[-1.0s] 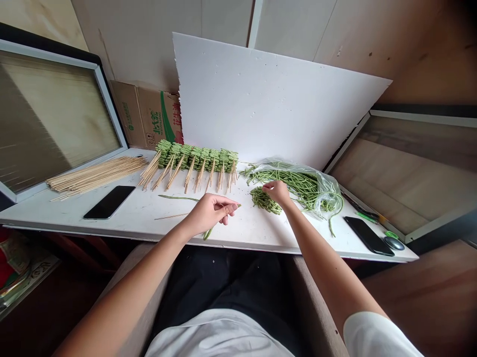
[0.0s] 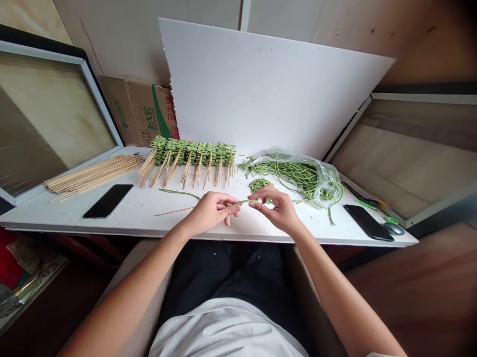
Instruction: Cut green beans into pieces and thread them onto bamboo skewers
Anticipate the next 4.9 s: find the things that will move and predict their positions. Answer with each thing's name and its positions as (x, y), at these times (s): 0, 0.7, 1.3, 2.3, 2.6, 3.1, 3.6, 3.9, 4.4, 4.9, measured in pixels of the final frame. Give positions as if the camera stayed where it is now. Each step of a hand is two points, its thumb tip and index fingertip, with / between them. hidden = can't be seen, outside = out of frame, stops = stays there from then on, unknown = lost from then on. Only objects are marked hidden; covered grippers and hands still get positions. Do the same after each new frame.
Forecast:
long green bean: (198, 197) (200, 199) (198, 195) (187, 191) (191, 192) (199, 195) (199, 194) (198, 197) (204, 197) (195, 196)
left hand: (244, 207)/(240, 207) (239, 216)/(244, 220) (236, 209)/(240, 217) (224, 192)/(228, 192) (229, 199)/(228, 182) (242, 213)/(240, 188) (242, 213)/(241, 212) (242, 214)/(243, 214) (237, 216)/(241, 225) (235, 200)/(238, 200)
right hand: (250, 204)/(248, 198) (243, 217)/(244, 219) (240, 214)/(242, 214) (248, 206)/(252, 206) (252, 202)/(255, 204) (243, 210)/(241, 209) (247, 212)/(247, 208) (246, 211)/(246, 213) (246, 217)/(247, 223) (252, 205)/(254, 207)

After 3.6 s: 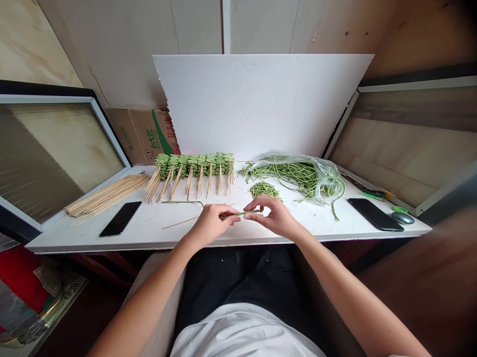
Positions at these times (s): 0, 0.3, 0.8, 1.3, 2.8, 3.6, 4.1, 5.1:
long green bean: (200, 203) (200, 206) (205, 206) (197, 206) (195, 214) (199, 204) (199, 207) (196, 215)
left hand: (241, 218)/(241, 217) (242, 218)/(242, 218) (237, 220)/(242, 228) (233, 205)/(237, 205) (241, 216)/(243, 216) (237, 213)/(240, 214) (233, 211)/(240, 209) (238, 216)/(241, 218)
right hand: (245, 216)/(246, 212) (244, 215)/(245, 217) (245, 221)/(247, 226) (253, 209)/(255, 211) (243, 215)/(244, 215) (253, 205)/(257, 208) (257, 201)/(254, 206) (243, 217)/(240, 216)

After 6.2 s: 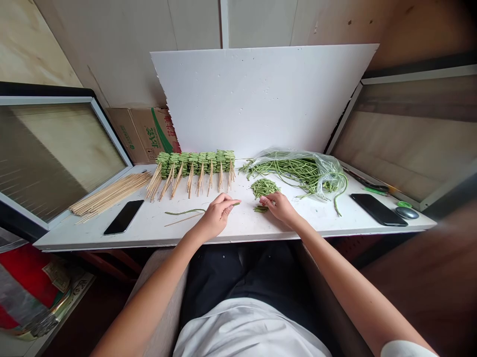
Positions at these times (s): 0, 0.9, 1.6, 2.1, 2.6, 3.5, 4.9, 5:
long green bean: (200, 209) (196, 221) (199, 217) (192, 219) (194, 216) (192, 220) (187, 233) (187, 233)
left hand: (234, 205)/(243, 202) (242, 211)/(243, 208) (240, 215)/(244, 220) (236, 210)/(239, 208) (238, 210)/(240, 209) (239, 212)/(240, 211) stops
right hand: (260, 197)/(262, 205) (245, 209)/(245, 207) (245, 212)/(244, 219) (251, 203)/(253, 204) (265, 193)/(263, 201) (266, 203)/(262, 208) (243, 212)/(243, 210) (243, 210)/(244, 211)

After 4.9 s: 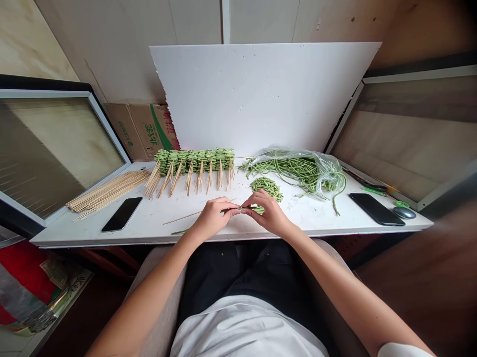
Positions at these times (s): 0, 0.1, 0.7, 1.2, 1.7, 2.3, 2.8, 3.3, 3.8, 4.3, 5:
long green bean: (186, 231) (186, 231) (232, 215) (163, 185) (208, 201) (229, 209) (233, 209) (233, 214) (212, 205) (220, 203) (232, 202)
left hand: (241, 210)/(242, 208) (241, 210)/(243, 209) (233, 212)/(238, 220) (183, 175)/(188, 169) (221, 196)/(226, 196) (237, 212)/(243, 201) (234, 208)/(237, 208) (233, 211)/(240, 217) (223, 202)/(228, 207) (230, 203)/(234, 201) (236, 205)/(239, 202)
right hand: (243, 210)/(242, 209) (243, 209)/(244, 210) (241, 216)/(244, 222) (260, 197)/(257, 201) (259, 197)/(257, 201) (238, 209)/(239, 210) (239, 210)/(240, 207) (239, 214)/(241, 216) (250, 204)/(251, 204) (257, 198)/(256, 200) (246, 202)/(245, 203)

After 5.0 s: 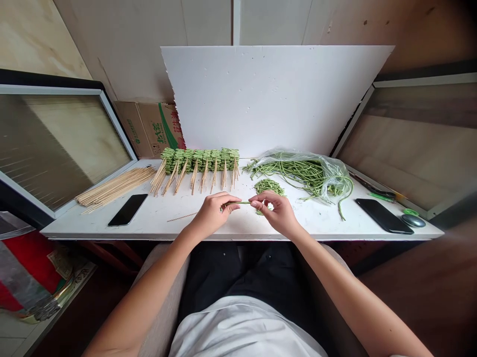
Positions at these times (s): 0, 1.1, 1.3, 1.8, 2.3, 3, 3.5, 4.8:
long green bean: (237, 202) (219, 203) (220, 205) (225, 203) (234, 209) (237, 215) (237, 216) (236, 209)
left hand: (241, 206)/(243, 202) (233, 202)/(235, 204) (235, 204)/(237, 205) (230, 201)/(238, 203) (239, 212)/(248, 199) (238, 211)/(242, 217) (239, 214)/(241, 222) (242, 212)/(245, 203)
right hand: (251, 202)/(249, 203) (256, 202)/(256, 203) (259, 204)/(261, 206) (266, 196)/(261, 205) (245, 211)/(244, 208) (247, 210)/(244, 215) (249, 213)/(244, 222) (245, 208)/(245, 209)

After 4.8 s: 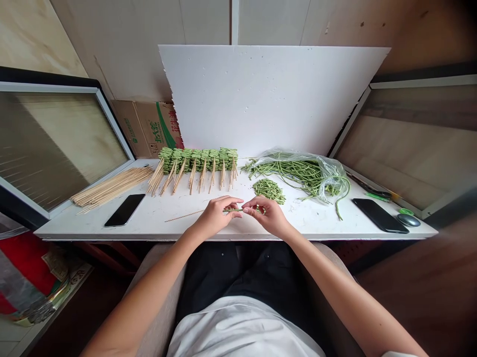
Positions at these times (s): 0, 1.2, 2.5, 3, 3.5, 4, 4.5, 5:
left hand: (240, 212)/(243, 202) (237, 207)/(242, 206) (235, 206)/(237, 213) (240, 206)/(239, 205) (244, 212)/(246, 212) (248, 211)/(247, 210) (239, 204)/(241, 209) (237, 207)/(240, 213)
right hand: (243, 208)/(243, 209) (256, 205)/(258, 206) (247, 212)/(243, 221) (258, 205)/(259, 205) (249, 208)/(243, 200) (249, 210)/(246, 208) (246, 210)/(243, 211) (246, 212)/(244, 214)

